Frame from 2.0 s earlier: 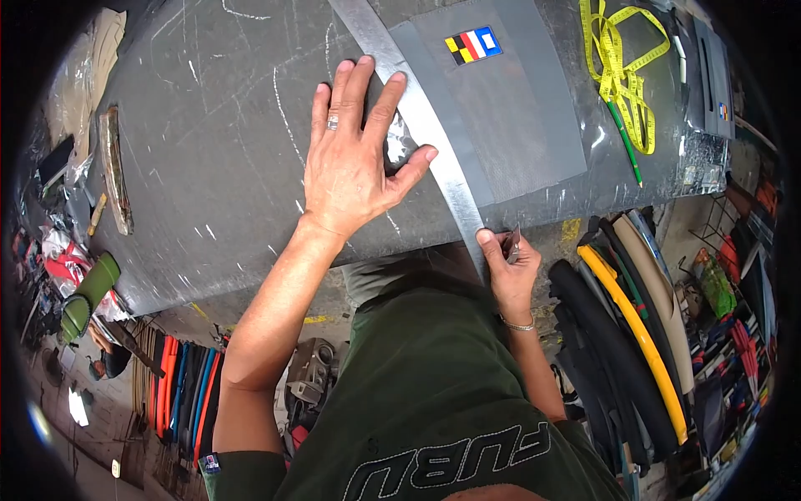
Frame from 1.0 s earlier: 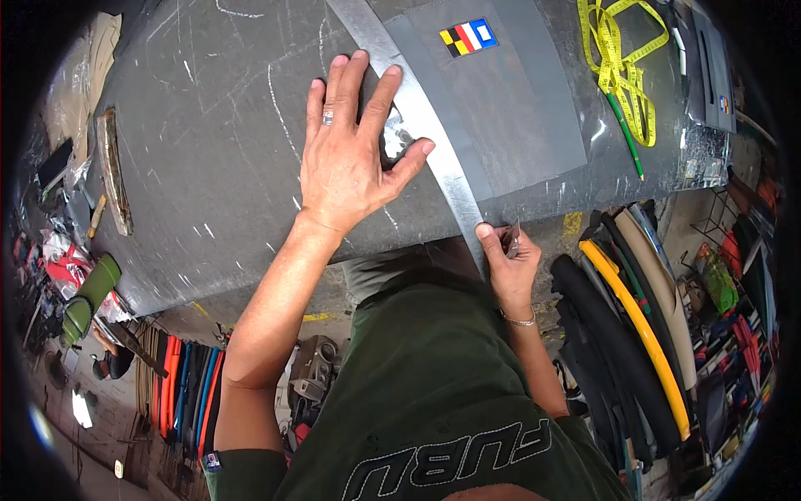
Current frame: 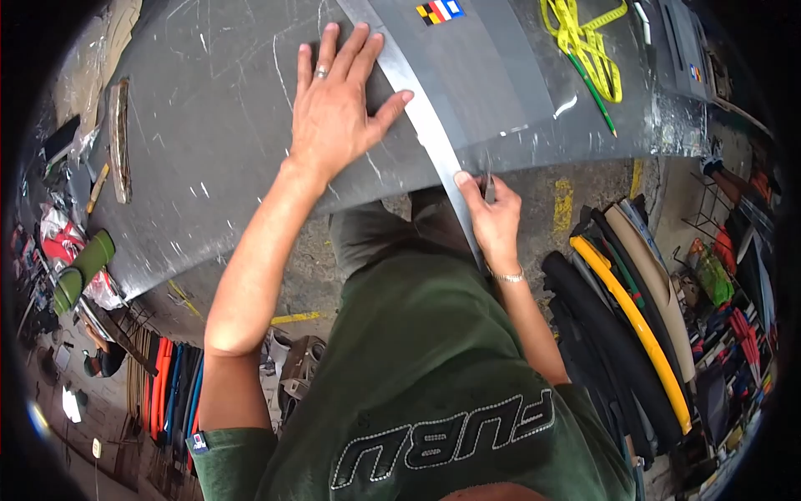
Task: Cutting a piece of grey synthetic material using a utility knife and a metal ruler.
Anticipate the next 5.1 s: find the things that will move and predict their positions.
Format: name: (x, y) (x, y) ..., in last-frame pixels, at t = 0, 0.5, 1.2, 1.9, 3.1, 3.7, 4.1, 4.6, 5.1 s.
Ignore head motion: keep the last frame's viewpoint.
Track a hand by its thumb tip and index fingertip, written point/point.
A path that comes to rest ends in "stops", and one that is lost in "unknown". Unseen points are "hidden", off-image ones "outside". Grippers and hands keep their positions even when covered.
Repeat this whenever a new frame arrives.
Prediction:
utility knife: (489, 188) (480, 169) (477, 164) (534, 181) (501, 209) (524, 182) (509, 183) (500, 181) (423, 53)
left hand: (413, 96)/(381, 36) (417, 127)/(380, 34) (413, 99)/(369, 24) (416, 99)/(370, 23) (409, 108)/(365, 27) (417, 100)/(378, 26) (421, 99)/(381, 23) (421, 106)/(374, 27) (425, 106)/(380, 29)
right hand: (463, 176)/(471, 189) (460, 164)/(466, 175) (458, 162)/(461, 167) (520, 171)/(514, 171) (496, 209)/(494, 212) (509, 178)/(508, 189) (491, 176)/(491, 189) (483, 175)/(493, 170) (441, 88)/(439, 37)

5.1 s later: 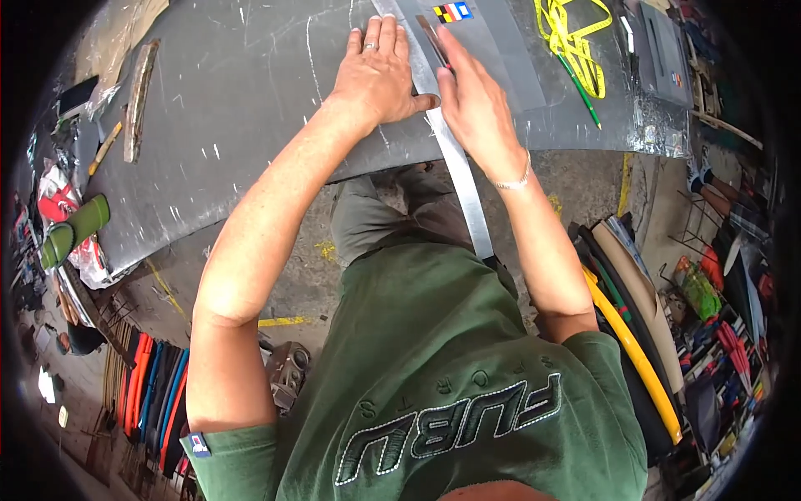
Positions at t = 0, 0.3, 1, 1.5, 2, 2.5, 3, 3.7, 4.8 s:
long metal ruler: (427, 90) (430, 93) (430, 92) (435, 106) (437, 110) (436, 103) (439, 99) (421, 96) (433, 99)
utility knife: (437, 45) (431, 48) (429, 48) (429, 47) (438, 70) (460, 123) (470, 136) (561, 151) (446, 81)
left hand: (432, 96)/(400, 26) (430, 96)/(403, 29) (431, 95)/(402, 31) (428, 93)/(407, 33) (431, 92)/(409, 50) (433, 95)/(403, 29) (433, 100)/(403, 41) (408, 72)/(371, 21) (430, 94)/(405, 59)
right hand: (449, 76)/(452, 33) (445, 69)/(437, 31) (443, 69)/(432, 28) (449, 63)/(441, 27) (454, 87)/(450, 50) (474, 148)/(465, 101) (483, 165)/(479, 120) (554, 155)/(557, 132) outside

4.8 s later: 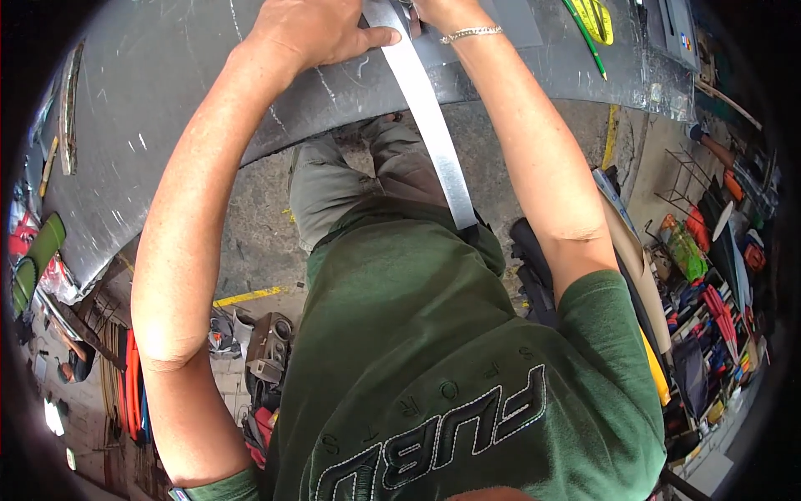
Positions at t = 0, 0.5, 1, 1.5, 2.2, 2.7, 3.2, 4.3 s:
long metal ruler: (394, 36) (403, 37) (396, 37) (397, 39) (398, 41) (376, 4) (369, 10) (380, 21)
utility knife: (411, 15) (419, 17) (412, 19) (409, 22) (405, 19) hidden (598, 94) (471, 115)
left hand: (391, 32)/outside (393, 36)/outside (382, 34)/outside (392, 33)/outside (398, 50)/outside (396, 37)/outside unknown

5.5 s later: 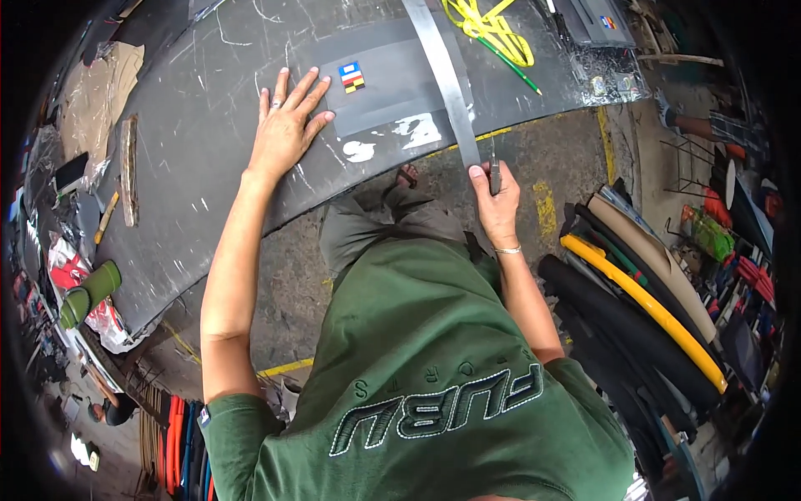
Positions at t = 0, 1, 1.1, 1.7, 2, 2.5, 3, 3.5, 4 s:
long metal ruler: (438, 60) (364, 114) stops
utility knife: (494, 174) (434, 175) stops
grey material piece with flag patch: (390, 78) (408, 66) stops
left hand: (335, 117)/(332, 82) (368, 111)/(331, 66) stops
right hand: (477, 167)/(483, 176) (414, 178)/(423, 182) (415, 178)/(422, 181) (424, 170)/(432, 173) (420, 171)/(427, 172) (416, 172)/(424, 174) (417, 170)/(424, 175) stops

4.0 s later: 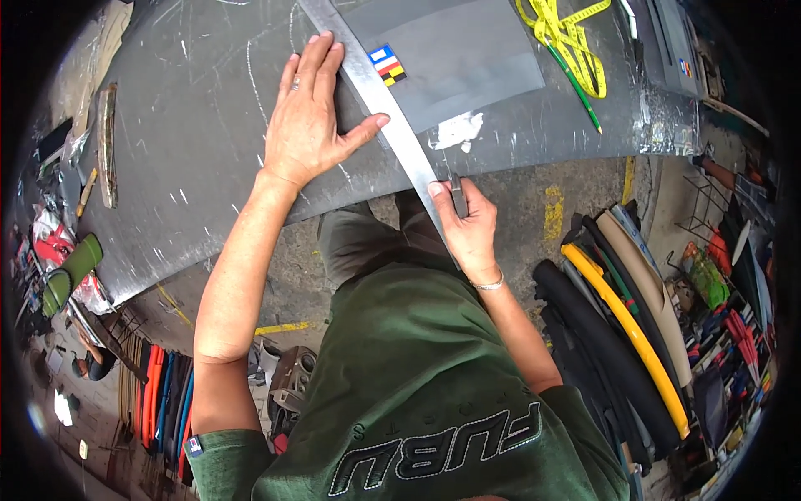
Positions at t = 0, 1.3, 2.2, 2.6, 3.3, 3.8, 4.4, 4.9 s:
long metal ruler: (387, 113) (389, 112) (388, 109) (393, 115) (399, 126) stops
utility knife: (458, 195) (462, 195) (460, 190) (461, 190) (436, 150) stops
left hand: (389, 119)/(341, 44) (394, 120)/(343, 44) (374, 95)/(358, 54) (397, 118)/(355, 50) (423, 117)/(384, 37) unknown
right hand: (437, 187)/(447, 193) (438, 187)/(447, 195) (438, 183)/(446, 190) (437, 184)/(445, 188) (451, 177)/(447, 134) (452, 179)/(441, 136) stops

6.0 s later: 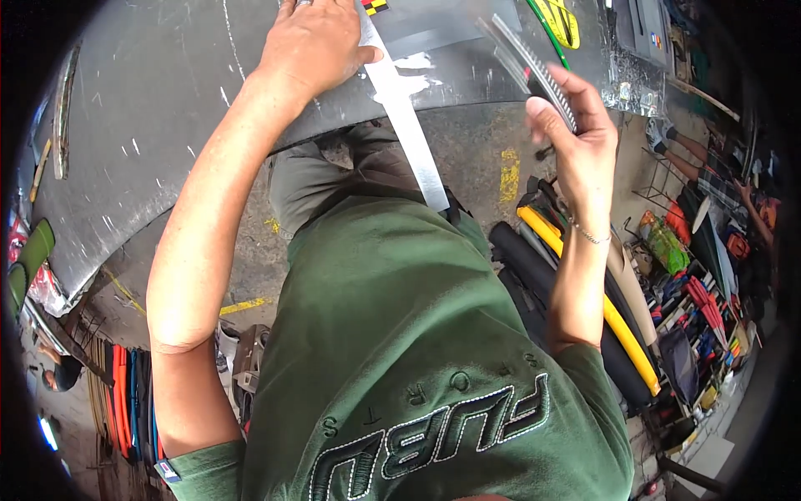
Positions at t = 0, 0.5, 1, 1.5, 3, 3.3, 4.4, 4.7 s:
long metal ruler: (377, 55) (377, 54) (376, 54) (377, 54) (379, 62) (382, 52) (364, 34) outside
utility knife: (541, 78) (528, 19) (391, 33) (388, 35) (385, 37) (390, 29) (509, 166) (424, 132)
grey material piece with flag patch: (436, 11) (436, 11) (436, 11) (436, 11) (436, 11) (436, 11) outside outside
left hand: (371, 48)/outside (373, 47)/(345, 4) (380, 60)/outside (382, 55)/outside (375, 54)/(351, 11) (384, 51)/(361, 3) (501, 11)/(513, 15) outside
right hand: (537, 101)/(548, 65) outside outside outside outside outside (489, 163)/(488, 150) (417, 139)/(433, 136)

